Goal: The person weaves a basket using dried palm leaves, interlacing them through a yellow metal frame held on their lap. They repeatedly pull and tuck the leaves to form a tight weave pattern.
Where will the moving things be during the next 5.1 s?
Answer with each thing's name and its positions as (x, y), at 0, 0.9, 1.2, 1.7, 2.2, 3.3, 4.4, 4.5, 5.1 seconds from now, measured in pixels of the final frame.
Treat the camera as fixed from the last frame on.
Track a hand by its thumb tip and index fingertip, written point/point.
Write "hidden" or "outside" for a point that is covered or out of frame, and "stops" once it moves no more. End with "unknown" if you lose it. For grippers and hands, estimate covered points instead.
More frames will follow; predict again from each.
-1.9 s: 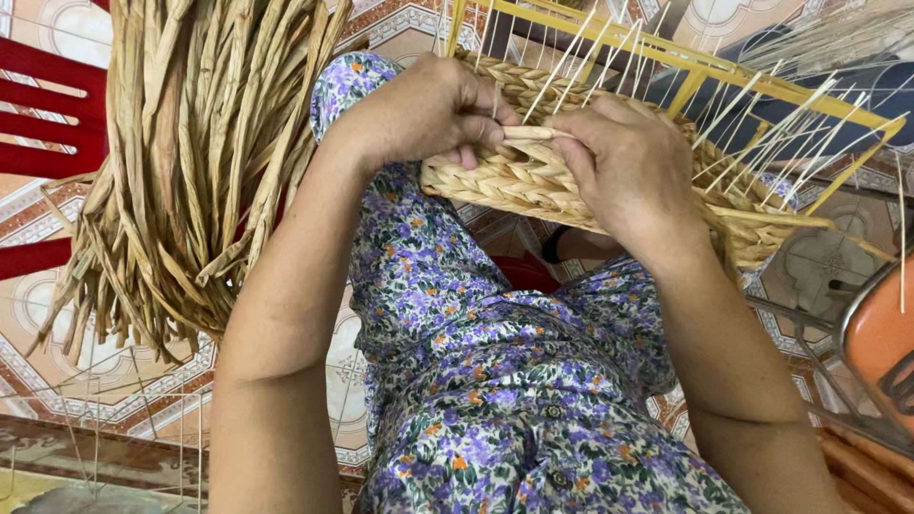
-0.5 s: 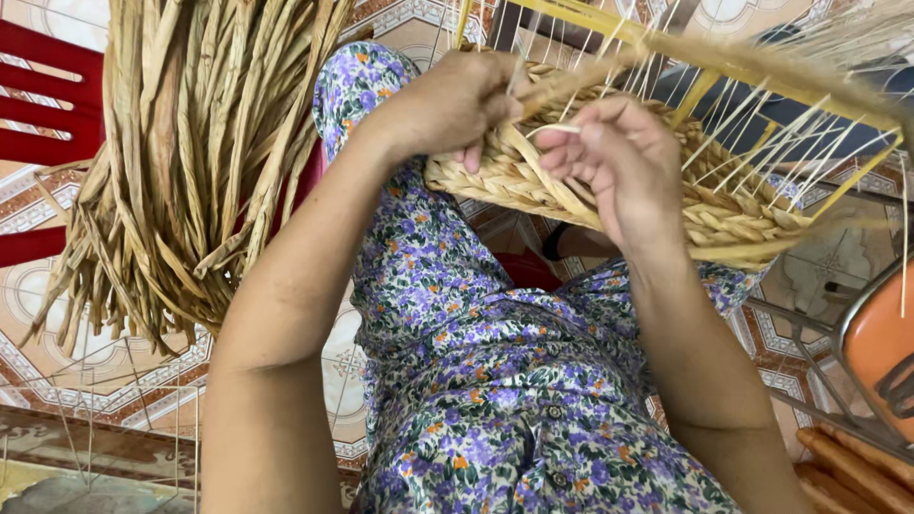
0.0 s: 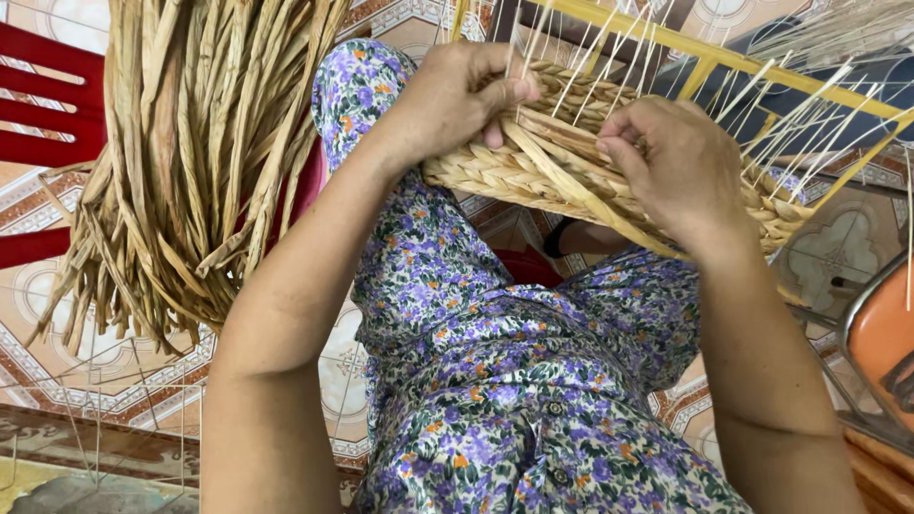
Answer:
dried palm leaf strand: (571, 138) (585, 85) (590, 65) (570, 178) (604, 210) (607, 210) (609, 126) (647, 89) (626, 139)
dried palm leaf strand: (586, 197) (594, 136) (636, 108) (631, 77) hidden hidden (609, 175) (593, 167) (602, 215)
left hand: (531, 89)/(526, 100) (537, 135)/(539, 132) (543, 117)/(523, 102) (540, 108)/(534, 101) (533, 86)/(544, 77) (534, 130)/(514, 131) (574, 128)/(557, 116) (572, 110)/(564, 93) (565, 108)/(567, 114)
right hand: (602, 144)/(614, 142) (617, 133)/(600, 121) (575, 148)/(559, 142) (611, 129)/(599, 122) (579, 133)/(595, 136) (589, 134)/(606, 119) (655, 151)/(655, 129) (616, 154)/(614, 146) (639, 169)/(665, 133)

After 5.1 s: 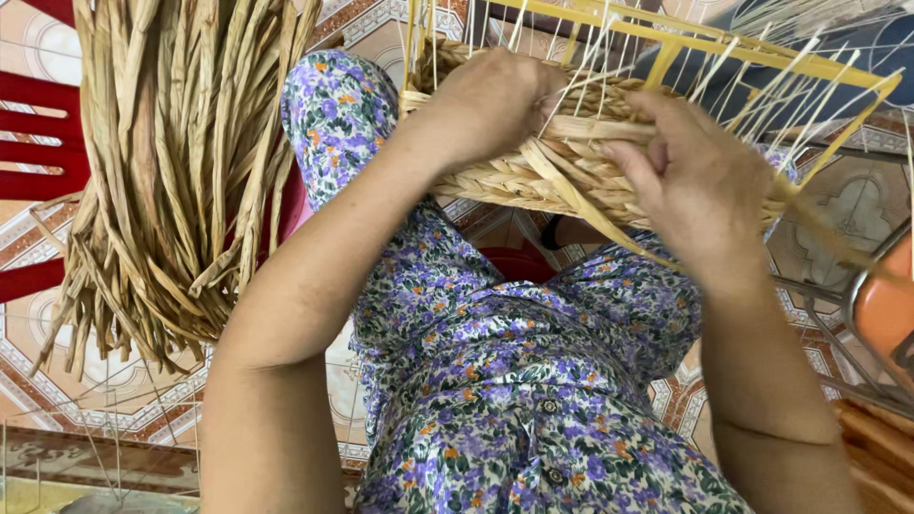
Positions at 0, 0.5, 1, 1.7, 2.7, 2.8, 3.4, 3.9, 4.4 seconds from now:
dried palm leaf strand: (600, 128) (586, 138) (596, 195) (611, 277) (622, 240) (616, 215) (684, 95) (654, 144) (656, 156)
dried palm leaf strand: (583, 207) (583, 207) (633, 108) (683, 116) (655, 162) (670, 168) (601, 153) (643, 233) (643, 233)
left hand: (537, 102)/(540, 107) (533, 83)/(528, 78) (567, 106)/(546, 111) (582, 111)/(585, 89) (581, 126)/(573, 123) (578, 113)/(581, 113) (593, 118)/(580, 119) (594, 113)/(591, 111) (564, 74)/(573, 83)
right hand: (615, 158)/(639, 119) (570, 214)/(605, 172) (590, 174)/(596, 170) (587, 170)/(587, 165) (711, 203)/(728, 201) (626, 256)/(647, 221) (619, 130)/(622, 99) (664, 163)/(680, 133) (670, 179)/(679, 179)

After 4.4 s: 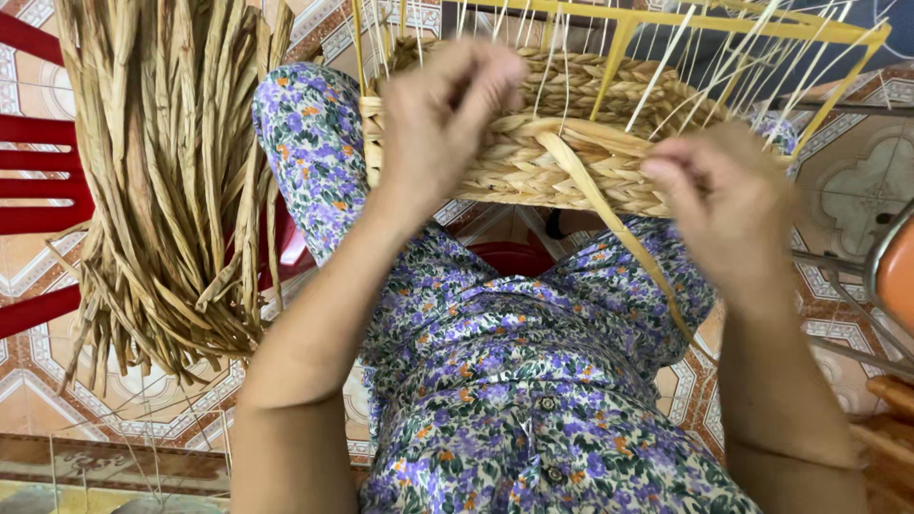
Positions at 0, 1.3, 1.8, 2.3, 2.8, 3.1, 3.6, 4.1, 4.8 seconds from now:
woven basket with yellow metal frame: (586, 111) (569, 117) (564, 115) (563, 105) (566, 128) (565, 145) (556, 138) (560, 143) (549, 127)
dried palm leaf strand: (614, 140) (544, 168) (593, 119) (661, 57) (616, 10) (700, 108) (767, 153) (868, 130) (868, 130)
dried palm leaf strand: (607, 214) (619, 142) (609, 169) (600, 191) stops
left hand: (508, 69)/(520, 76) (564, 105)/(561, 117) (575, 116)/(557, 124) (565, 127)/(546, 126) (552, 134)/(548, 139) (547, 150)/(554, 152) (458, 132)/(464, 115) (360, 148)/(336, 109) (328, 106)/(338, 100)
right hand: (633, 162)/(644, 161) (558, 192)/(571, 191) (615, 123)/(626, 122) (611, 109)/(603, 93) (590, 100)/(595, 57) (626, 110)/(616, 94) (707, 140)/(702, 130) (807, 173)/(806, 163) (782, 183)/(766, 174)

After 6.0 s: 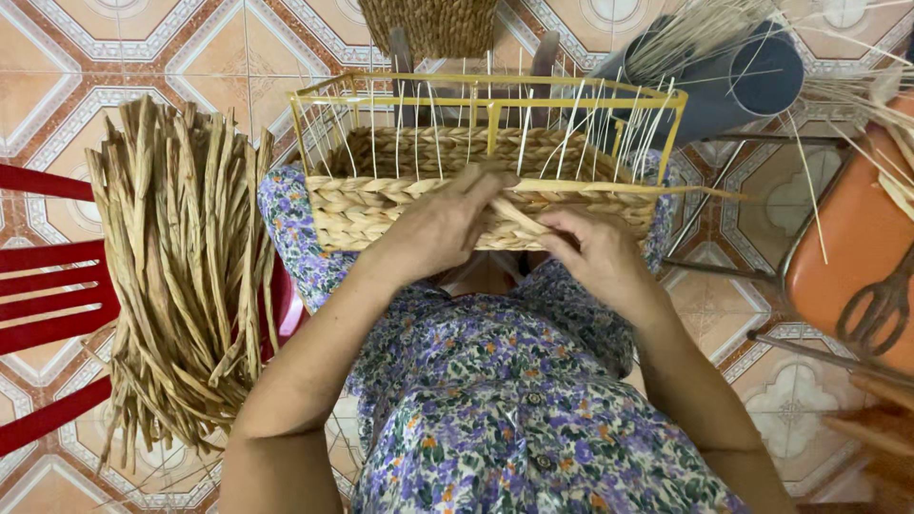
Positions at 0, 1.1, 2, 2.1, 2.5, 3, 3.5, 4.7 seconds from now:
woven basket with yellow metal frame: (486, 171) (485, 180) (487, 186) (486, 182) (492, 198) (480, 207) (480, 203) (484, 182)
dried palm leaf strand: (600, 187) (600, 187) (568, 220) (573, 188) (667, 197) (566, 224) stops
dried palm leaf strand: (521, 218) (644, 113) hidden hidden hidden (584, 289) (588, 296) (604, 204)
left hand: (486, 223)/(506, 186) (505, 188)/(520, 178) (537, 216)/(540, 197) (543, 198)/(534, 185) (526, 211)/(519, 207) (538, 223)/(542, 212) (517, 197)/(523, 186) (553, 204)/(559, 204)
right hand: (540, 240)/(540, 222) (545, 215)/(551, 172) (578, 227)/(580, 218) (588, 216)/(589, 203) (559, 184)/(549, 172) (572, 226)/(584, 204) (553, 266)/(566, 248) (600, 212)/(611, 188)

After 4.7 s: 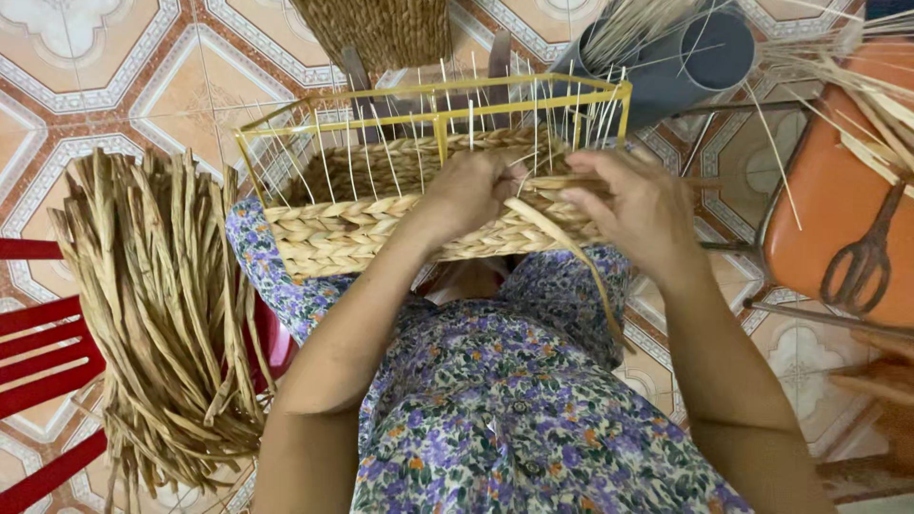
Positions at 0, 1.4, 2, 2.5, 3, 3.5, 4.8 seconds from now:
woven basket with yellow metal frame: (440, 178) (438, 197) (429, 206) (428, 199) (426, 194) (432, 203) (435, 182)
dried palm leaf strand: (564, 240) (549, 177) (594, 203) (562, 201) (552, 197) hidden (584, 224)
dried palm leaf strand: (560, 181) hidden hidden (582, 245) (555, 227) (565, 190) (589, 192)
left hand: (512, 189)/(520, 188) (529, 184)/(516, 178) (512, 194)/(523, 177) (530, 193)/(523, 188) (508, 171)/(495, 168) (551, 195)/(541, 183) (525, 165)/(529, 160)
right hand: (555, 190)/(562, 165) (559, 205)/(561, 193) (551, 185)/(539, 187) (570, 206)/(583, 202) (548, 239)/(561, 223) (568, 199)/(568, 183) (604, 215)/(621, 195)

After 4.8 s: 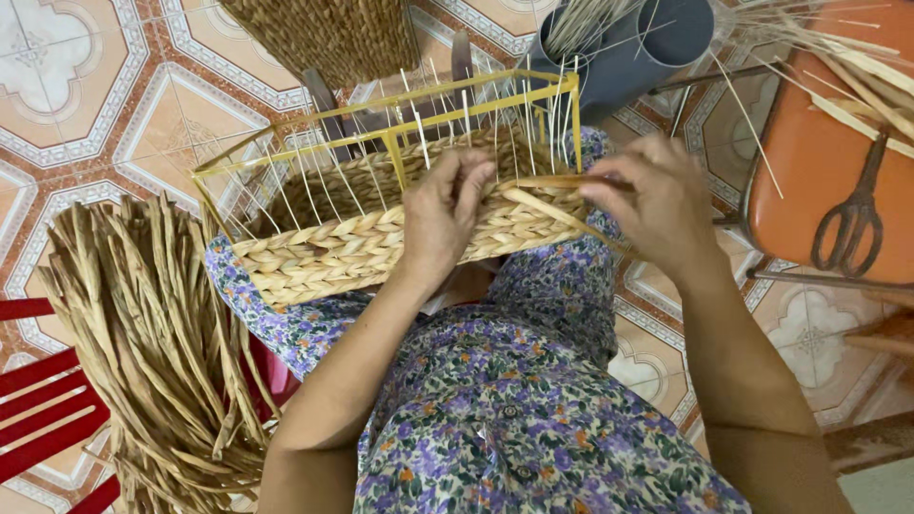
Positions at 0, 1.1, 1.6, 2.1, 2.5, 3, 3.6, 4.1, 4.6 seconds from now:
dried palm leaf strand: (557, 214) (568, 166) (573, 177) (561, 185) (588, 191) (588, 191) (577, 92) (561, 85) (638, 146)
dried palm leaf strand: (557, 181) (596, 220) (595, 216) (600, 127) (579, 159) (585, 170) (602, 181) (619, 193) (619, 193)
left hand: (487, 162)/(492, 157) (534, 183)/(550, 174) (527, 171)/(521, 154) (546, 168)/(539, 172) (544, 157)/(548, 158) (524, 143)/(516, 135) (570, 189)/(558, 183) (563, 162)/(563, 149) (559, 171)/(567, 144)
right hand: (575, 203)/(591, 180) (580, 164)/(591, 145) (601, 207)/(605, 190) (563, 171)/(561, 161) (572, 165)/(580, 141) (622, 162)/(631, 151) (581, 146)/(571, 132) (583, 110)/(576, 85) (642, 169)/(635, 136)

